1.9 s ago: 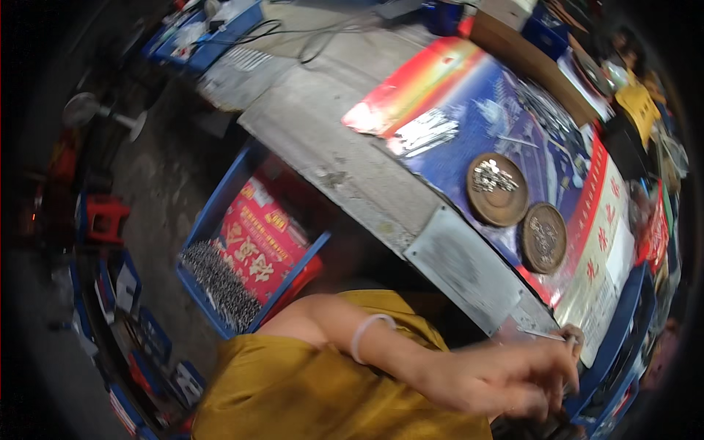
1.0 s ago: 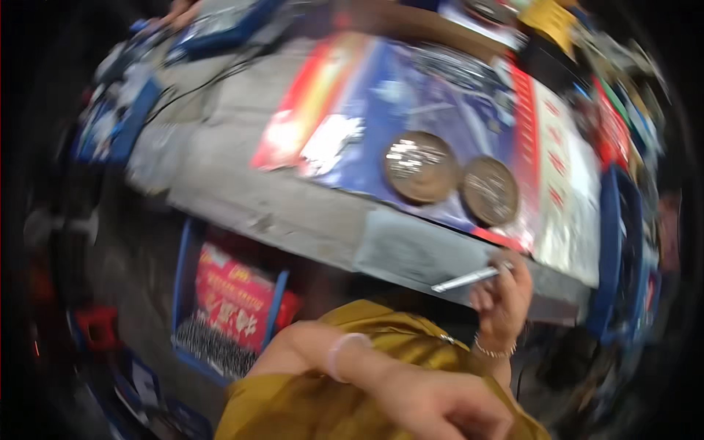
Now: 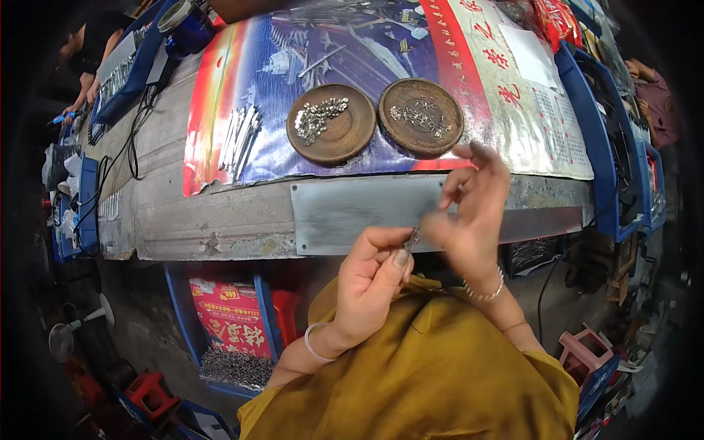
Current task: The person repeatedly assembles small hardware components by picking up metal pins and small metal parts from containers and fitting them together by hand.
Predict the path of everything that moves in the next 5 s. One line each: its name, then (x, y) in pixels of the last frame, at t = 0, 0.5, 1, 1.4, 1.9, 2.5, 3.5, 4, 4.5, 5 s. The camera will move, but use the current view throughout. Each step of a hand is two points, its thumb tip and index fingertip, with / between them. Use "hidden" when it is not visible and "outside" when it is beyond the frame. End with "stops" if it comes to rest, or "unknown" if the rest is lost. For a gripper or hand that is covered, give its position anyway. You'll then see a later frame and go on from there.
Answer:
slim silver metal rod: (410, 242) (404, 257) (417, 242) (396, 240) (222, 130) hidden hidden hidden hidden hidden
slim silver metal rod: (321, 60) (321, 60) (321, 60) (321, 60) (321, 60) (339, 53) (330, 66) (326, 71) (315, 72) (303, 72)
left hand: (403, 254)/(408, 231) (396, 267)/(402, 247) (394, 257)/(401, 245) (371, 245)/(374, 220) (218, 134)/(219, 121) (325, 67)/(331, 53) (315, 81)/(321, 71) (330, 78)/(326, 68) (331, 88)/(325, 77) (295, 100)/(308, 87)
right hand: (419, 229)/(471, 161) (409, 234)/(459, 170) (446, 229)/(427, 233) (434, 244)/(413, 246) (517, 173)/(423, 159) (501, 176)/(456, 191) (446, 213)/(439, 215) (445, 218)/(439, 219) (440, 223)/(433, 227) (434, 221)/(428, 223)

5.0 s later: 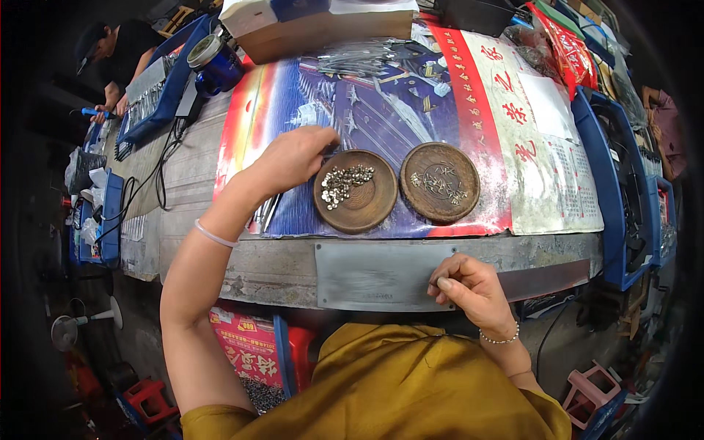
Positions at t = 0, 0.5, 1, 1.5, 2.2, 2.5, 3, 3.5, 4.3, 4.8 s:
slim silver metal rod: (326, 131) (312, 134) (401, 308) (395, 301) (394, 304) (388, 301) (392, 304) (393, 292) (404, 303) (406, 310)
tiny metal pin: hidden hidden hidden hidden hidden hidden hidden (449, 167) (413, 284) (405, 292)
left hand: (318, 154)/(331, 142) (277, 156)/(288, 130) (387, 318)/(389, 282) (387, 310)/(402, 297) (382, 314)/(395, 300) (378, 311)/(392, 298) (384, 314)/(396, 305) (387, 300)/(402, 298) (395, 300)/(410, 301) (402, 305)/(407, 311)
right hand: (442, 283)/(437, 283) (423, 297)/(415, 284) (404, 314)/(401, 301) (464, 198)/(467, 181) (455, 164)/(453, 160) (453, 188)/(455, 166) (454, 179)/(461, 171) (453, 171)/(458, 164) (420, 291)/(419, 276) (411, 300)/(413, 288)

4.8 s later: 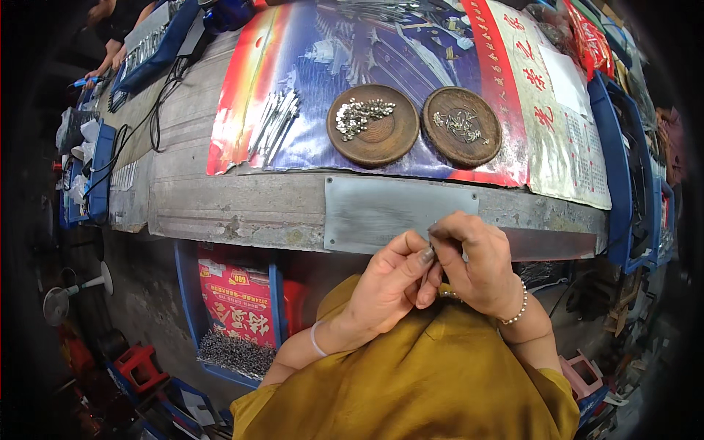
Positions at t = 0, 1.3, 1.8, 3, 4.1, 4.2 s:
slim silver metal rod: (428, 255) (380, 247) (392, 247) (473, 264) (454, 270) (453, 273)
small round metal cap: hidden hidden (408, 203) (482, 254) (466, 261) (463, 265)
left hand: (424, 250)/(428, 258) (374, 251)/(386, 244) (388, 254)/(393, 241) (463, 275)/(471, 262) (447, 281)/(456, 264) (446, 281)/(456, 267)
right hand: (435, 245)/(440, 229) (389, 163)/(391, 154) (419, 211)/(417, 195) (476, 263)/(487, 244) (444, 281)/(497, 230) (445, 280)/(499, 230)

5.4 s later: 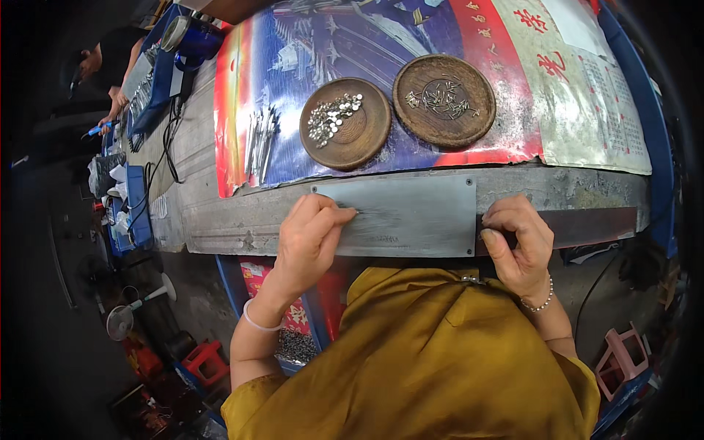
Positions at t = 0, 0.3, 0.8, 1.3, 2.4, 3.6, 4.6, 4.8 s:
slim silver metal rod: (352, 212) (355, 214) (367, 211) (348, 210) (396, 258) (394, 262) (391, 272) (394, 271)
left hand: (338, 222)/(346, 213) (342, 222)/(352, 218) (353, 219)/(363, 214) (340, 218)/(343, 216) (396, 280)/(393, 258) (396, 276)/(390, 261) (389, 286)/(382, 272) (392, 289)/(387, 277)
right hand: (484, 229)/(494, 224) (479, 234)/(492, 227) (479, 233)/(490, 226) (478, 226)/(489, 223) (390, 256)/(405, 253) (392, 262)/(400, 259) (386, 275)/(393, 269) (395, 272)/(401, 268)

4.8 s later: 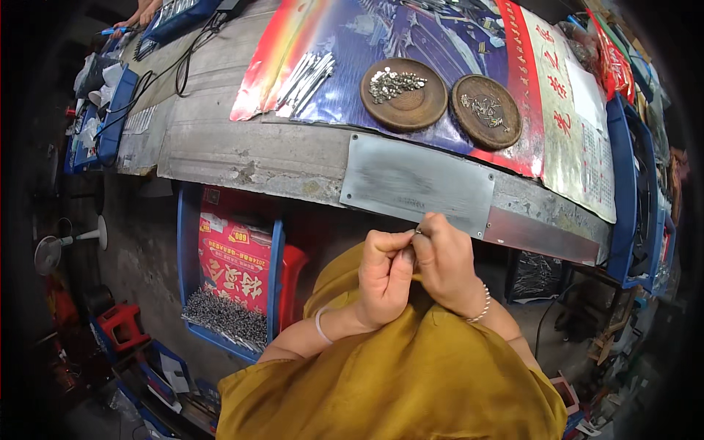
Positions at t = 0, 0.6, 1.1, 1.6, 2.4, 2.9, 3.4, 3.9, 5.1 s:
slim silver metal rod: (416, 234) (416, 238) (431, 227) (259, 267) (227, 334) hidden hidden hidden hidden
slim silver metal rod: hidden hidden hidden hidden hidden hidden hidden (290, 66) (355, 168)
left hand: (408, 253)/(409, 238) (407, 252)/(408, 239) (419, 245)/(421, 221) (260, 283)/(260, 266) (216, 333)/(213, 328) (242, 209)/(246, 193) (291, 70)/(292, 57) (282, 74)/(283, 55) (348, 172)/(358, 160)
right hand: (415, 236)/(424, 231) (413, 239)/(423, 230) (434, 221)/(430, 220) (387, 209)/(376, 222) (355, 262)/(367, 248) (422, 240)/(430, 229) (475, 210)/(473, 214) (465, 212)/(470, 215) (467, 213)/(471, 216)

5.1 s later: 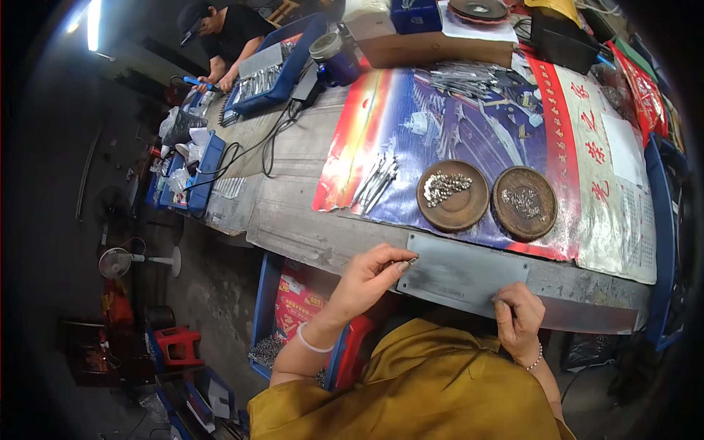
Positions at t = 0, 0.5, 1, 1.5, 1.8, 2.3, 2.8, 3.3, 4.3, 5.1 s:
slim silver metal rod: (409, 261) (409, 259) (428, 263) (444, 264) (426, 257) (460, 282) (482, 300) (477, 304) (472, 305) (471, 311)
left hand: (403, 265)/(412, 254) (402, 267)/(410, 255) (414, 267)/(423, 262) (426, 268)/(436, 263) (413, 264)/(422, 259) (451, 288)/(459, 279) (468, 315)/(475, 297) (471, 318)/(476, 301) (469, 315)/(472, 300) (465, 322)/(469, 309)
right hand: (498, 299)/(501, 302) (498, 293)/(503, 295) (493, 298)/(499, 298) (490, 297)/(496, 297) (488, 296)/(495, 296) (484, 303)/(489, 301) (477, 299)/(486, 303) (483, 296)/(493, 295) (472, 302)/(489, 297) (471, 306)/(480, 301)

